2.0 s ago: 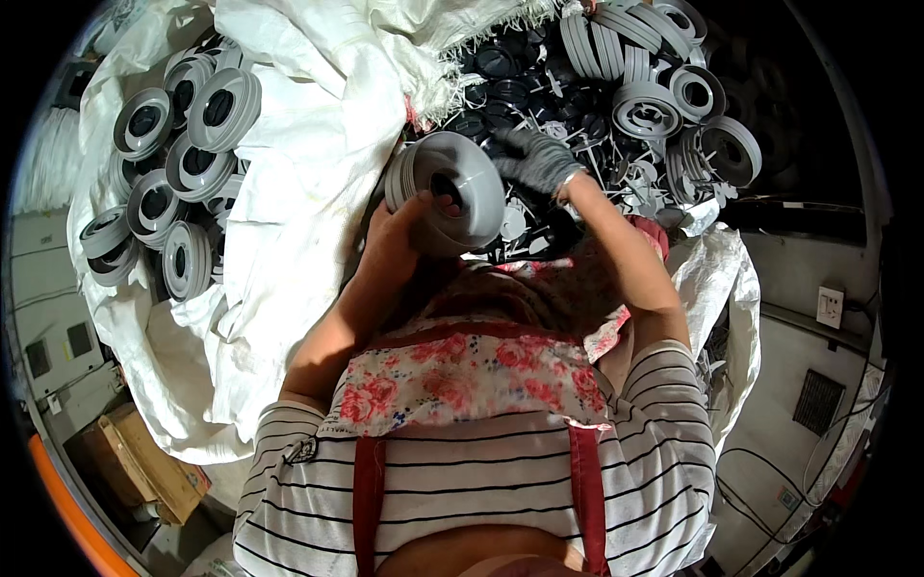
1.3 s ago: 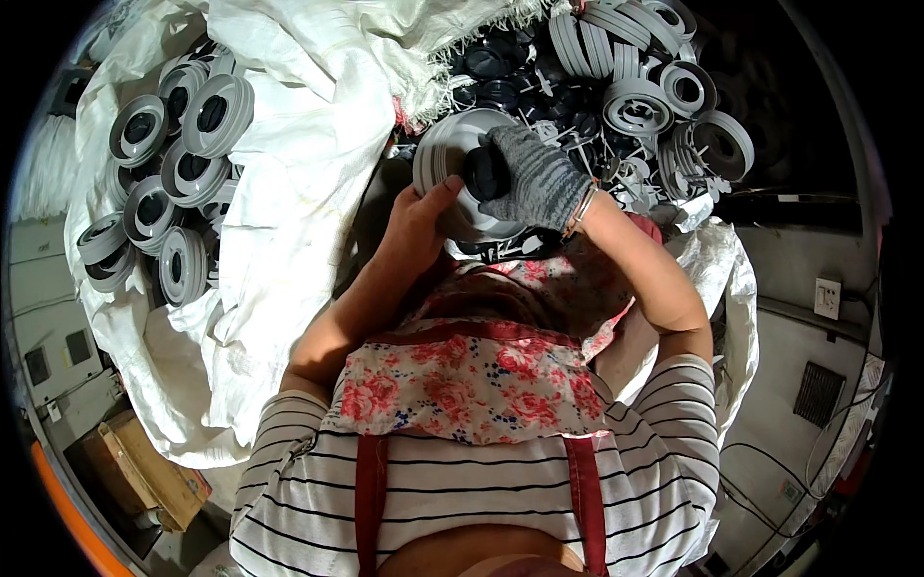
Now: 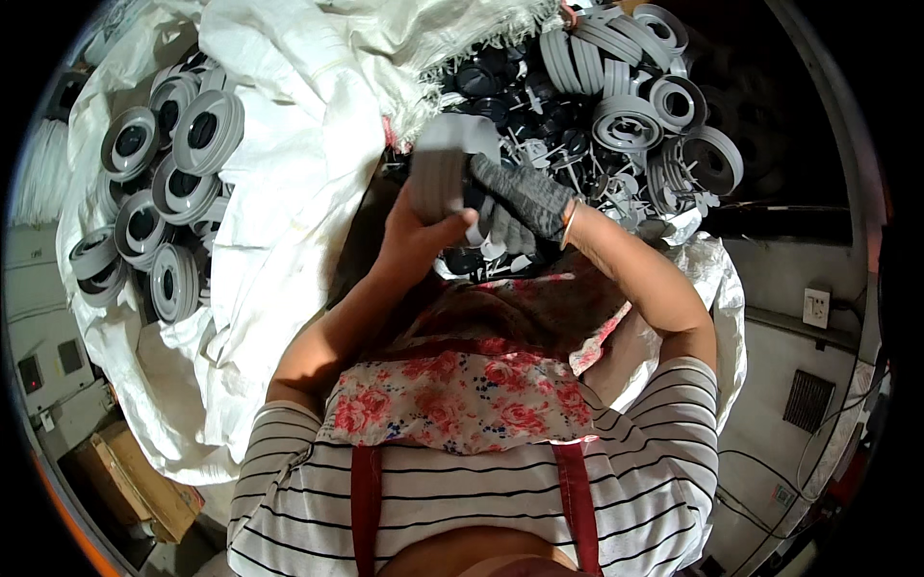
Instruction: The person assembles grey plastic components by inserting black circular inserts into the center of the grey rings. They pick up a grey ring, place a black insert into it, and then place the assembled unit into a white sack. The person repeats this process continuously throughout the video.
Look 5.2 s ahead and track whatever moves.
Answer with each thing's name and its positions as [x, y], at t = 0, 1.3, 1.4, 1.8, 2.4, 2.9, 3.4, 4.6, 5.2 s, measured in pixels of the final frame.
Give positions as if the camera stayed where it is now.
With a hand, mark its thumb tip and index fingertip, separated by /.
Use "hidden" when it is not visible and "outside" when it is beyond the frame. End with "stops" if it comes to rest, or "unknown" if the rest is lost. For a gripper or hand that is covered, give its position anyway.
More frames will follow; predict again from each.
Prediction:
grey plastic ring: [452, 176] [147, 202] stops
grey plastic ring: hidden [548, 193] [530, 211] [437, 173] [471, 173] [465, 179] [135, 180] [219, 222] [219, 222]
grey plastic ring: hidden [563, 138] [538, 149] [520, 212] [520, 212] [511, 205] [506, 200] [485, 202] [481, 214]
black round insert: [474, 182] [140, 200] stops
black round insert: hidden hidden hidden [470, 82] [489, 172] [488, 179] hidden [212, 221] [212, 221]
black round insert: hidden hidden hidden hidden hidden hidden hidden [509, 198] [495, 234]
left hand: [469, 211]/[451, 181] [494, 179]/[467, 146] [488, 184]/[500, 182] [425, 177]/[423, 167] [463, 201]/[473, 187] [469, 225]/[464, 210] [467, 226]/[417, 114] [478, 208]/[486, 197] [473, 225]/[484, 203]
right hand: [466, 183]/[486, 211] [587, 188]/[589, 154] [570, 191]/[567, 171] [480, 100]/[463, 66] [485, 206]/[476, 140] [472, 210]/[492, 198] [530, 184]/[545, 172] [526, 168]/[526, 159] [501, 240]/[483, 183]

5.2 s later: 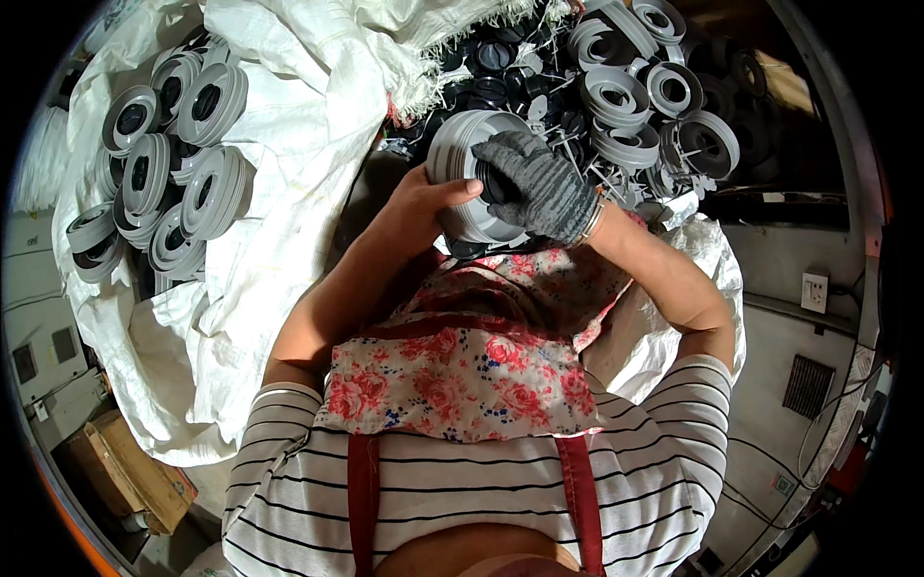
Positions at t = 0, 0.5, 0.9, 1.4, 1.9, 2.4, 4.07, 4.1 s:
grey plastic ring: [481, 176] [480, 186] [476, 158] [330, 40] [234, 104] stops
grey plastic ring: hidden hidden hidden hidden [480, 118] [435, 121] [352, 46] [293, 34]
black round insert: [497, 179] [493, 191] [495, 157] [363, 120] [227, 106] stops
left hand: [473, 186]/[483, 168] [475, 185]/[482, 174] [494, 178]/[483, 158] [405, 85]/[342, 33] [460, 106]/[477, 110] [456, 118]/[450, 116] [394, 78]/[355, 49] [352, 40]/[306, 19]
right hand: [501, 207]/[483, 148] [507, 208]/[473, 179] [485, 185]/[492, 123] [519, 110]/[530, 109] [519, 161]/[511, 152] [531, 101]/[530, 72] [527, 146]/[539, 145] [537, 144]/[554, 132]

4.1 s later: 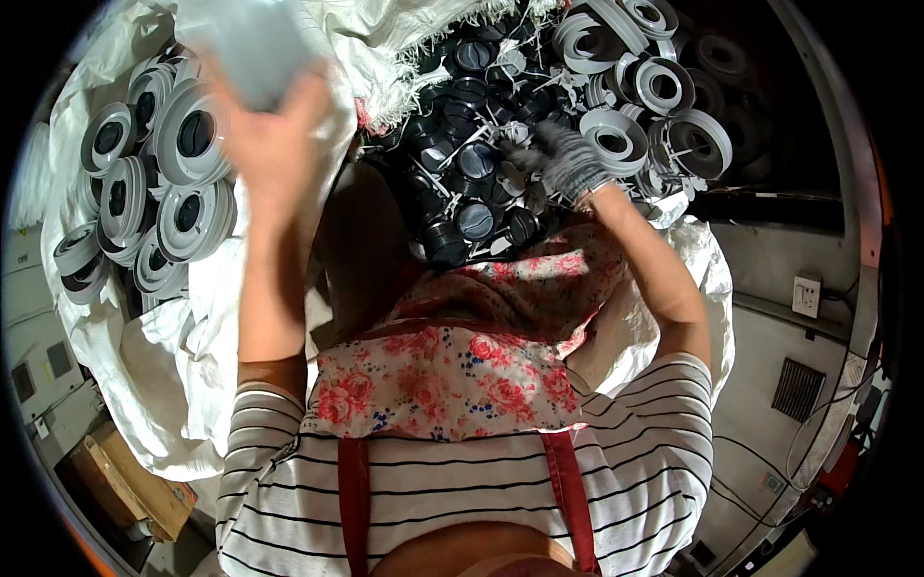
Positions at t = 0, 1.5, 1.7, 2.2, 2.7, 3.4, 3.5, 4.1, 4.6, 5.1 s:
grey plastic ring: [257, 50] [132, 195] [132, 195] [132, 195] [132, 195] hidden hidden hidden hidden hidden
grey plastic ring: hidden [401, 166] [439, 147] [466, 180] [462, 162] [120, 118] [120, 162] stops
grey plastic ring: [696, 144] [696, 144] [696, 144] [696, 144] [696, 144] [694, 141] [678, 154] [412, 151] [436, 151] [463, 179]
black round insert: hidden hidden [470, 135] [479, 181] [481, 161] [153, 149] [117, 157] stops
black round insert: hidden hidden hidden hidden hidden hidden hidden hidden [469, 133] [483, 178]
left hand: [307, 64]/[260, 42] [413, 173]/[404, 170] [433, 151]/[444, 152] [447, 186]/[459, 180] [468, 197]/[459, 183] [236, 71]/[164, 61] [326, 89]/[306, 60] [404, 161]/[397, 147] [440, 167]/[436, 153] [450, 179]/[463, 178]
right hand: [518, 152]/[538, 138] [490, 108]/[498, 101] [489, 159]/[488, 139] [482, 216]/[465, 161] [466, 192]/[490, 157] [702, 138]/[712, 113] [704, 144]/[714, 135] [459, 103]/[495, 80] [455, 157]/[473, 94] [484, 214]/[465, 148]

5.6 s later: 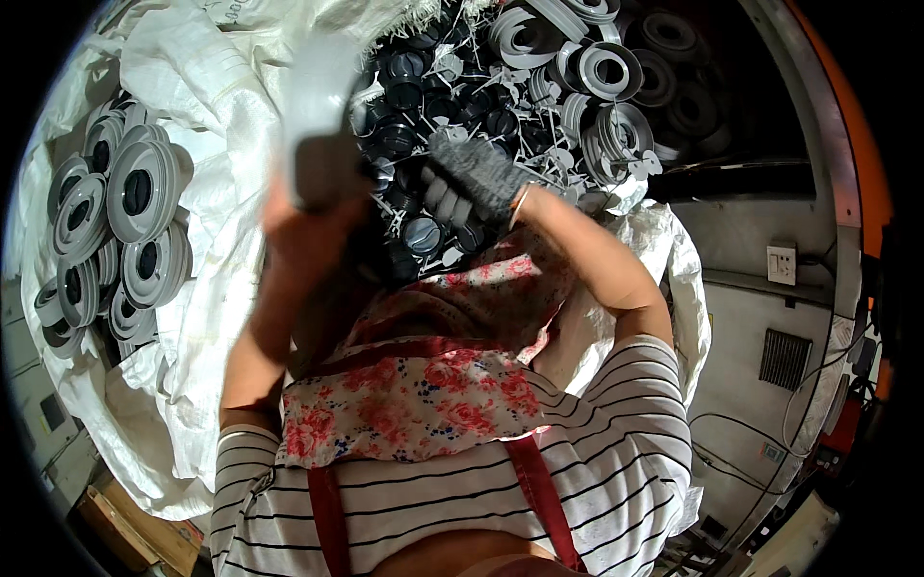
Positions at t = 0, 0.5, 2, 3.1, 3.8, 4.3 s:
grey plastic ring: [321, 118] [82, 161] [82, 161] [82, 161] hidden hidden
grey plastic ring: [622, 134] [607, 123] [377, 193] [366, 154] [86, 165] [86, 165]
grey plastic ring: hidden hidden hidden hidden [511, 31] [417, 147]
black round insert: hidden hidden [399, 188] [391, 160] [82, 167] [82, 167]
left hand: [365, 200]/[323, 141] [327, 118]/[326, 98] [358, 173]/[383, 174] [383, 193]/[368, 176] [334, 145]/[314, 102] [423, 158]/[425, 142]
right hand: [438, 146]/[440, 159] [580, 131]/[584, 131] [409, 220]/[379, 154] [381, 195]/[406, 158] [525, 20]/[533, 3] [454, 105]/[432, 59]

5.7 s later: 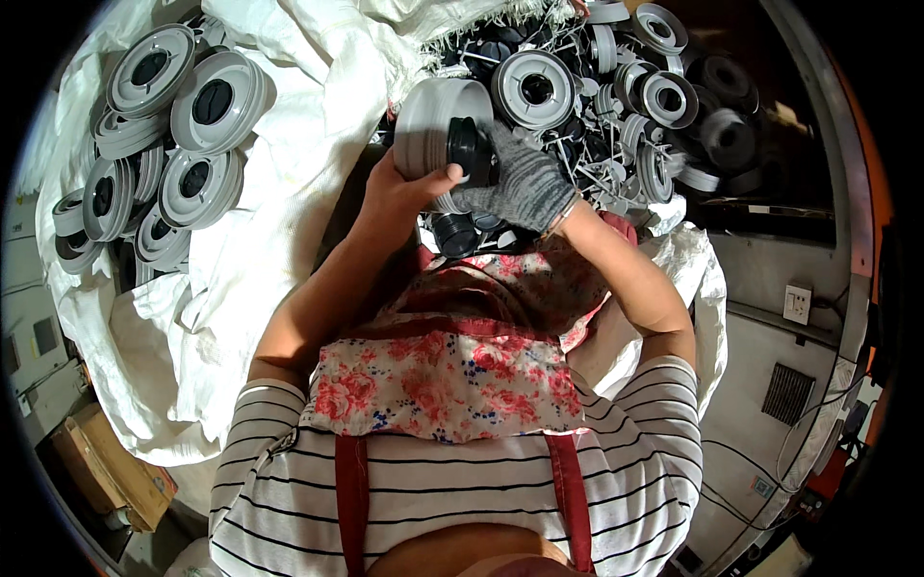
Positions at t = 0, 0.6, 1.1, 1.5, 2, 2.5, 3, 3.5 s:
grey plastic ring: [445, 140] [77, 181] [109, 217] stops
grey plastic ring: [533, 89] [527, 86] [423, 130] [461, 156] [463, 162] [459, 148] [132, 48] [190, 76]
grey plastic ring: hidden [614, 131] [614, 131] [614, 131] [614, 131] [614, 131] [619, 133] [529, 142]
black round insert: [465, 150] [77, 179] [105, 223] stops
black round insert: hidden hidden hidden [477, 142] [480, 162] [472, 146] [325, 94] [183, 74]
left hand: [460, 171]/[447, 150] [389, 97]/[350, 58] [407, 140]/[400, 124] [465, 182]/[460, 160] [457, 175]/[464, 167] [468, 172]/[463, 161] [250, 12]/[170, 7] [454, 131]/[455, 110]
right hand: [459, 180]/[475, 147] [502, 112]/[515, 75] [448, 131]/[448, 111] [489, 170]/[493, 136] [483, 195]/[473, 134] [473, 173]/[493, 177] [579, 127]/[598, 119] [580, 96]/[566, 96]

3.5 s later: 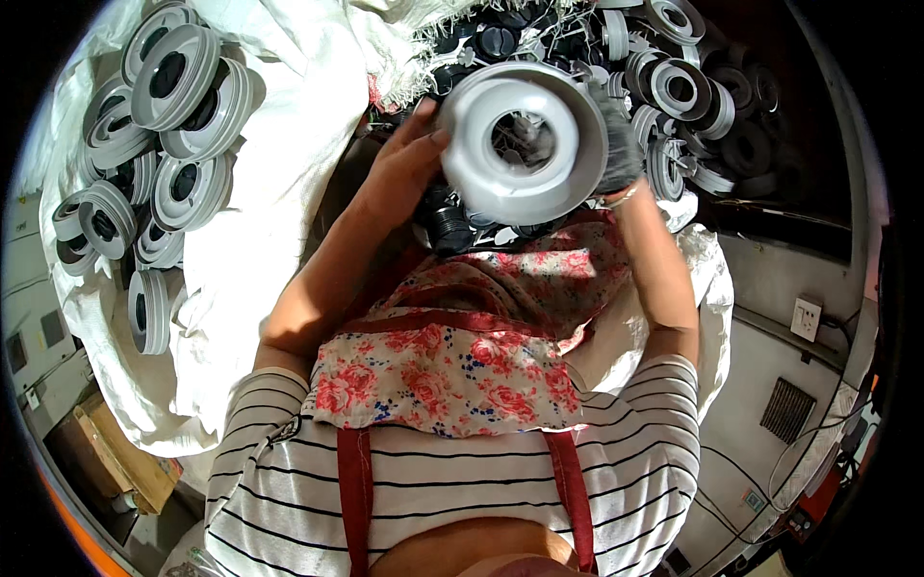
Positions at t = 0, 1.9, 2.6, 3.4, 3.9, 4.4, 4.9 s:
grey plastic ring: [523, 143] [461, 144] [95, 116] stops
grey plastic ring: [666, 167] [666, 167] [673, 169] [438, 138] [415, 139] [443, 177] [464, 144]
black round insert: hidden [499, 165] [146, 37] hidden hidden hidden hidden
black round insert: hidden hidden hidden hidden [510, 101] [479, 158] [475, 141]
left hand: [441, 130]/[445, 106] [483, 193]/[463, 160] [318, 58]/[282, 25] [395, 141]/[404, 133] [429, 146]/[443, 137] [449, 172]/[461, 165] [467, 186]/[445, 149]
right hand: [586, 90]/[571, 90] [478, 175]/[493, 175] [648, 173]/[667, 168] [471, 96]/[478, 87] [490, 128]/[524, 72] [475, 192]/[472, 118] [466, 190]/[486, 164]

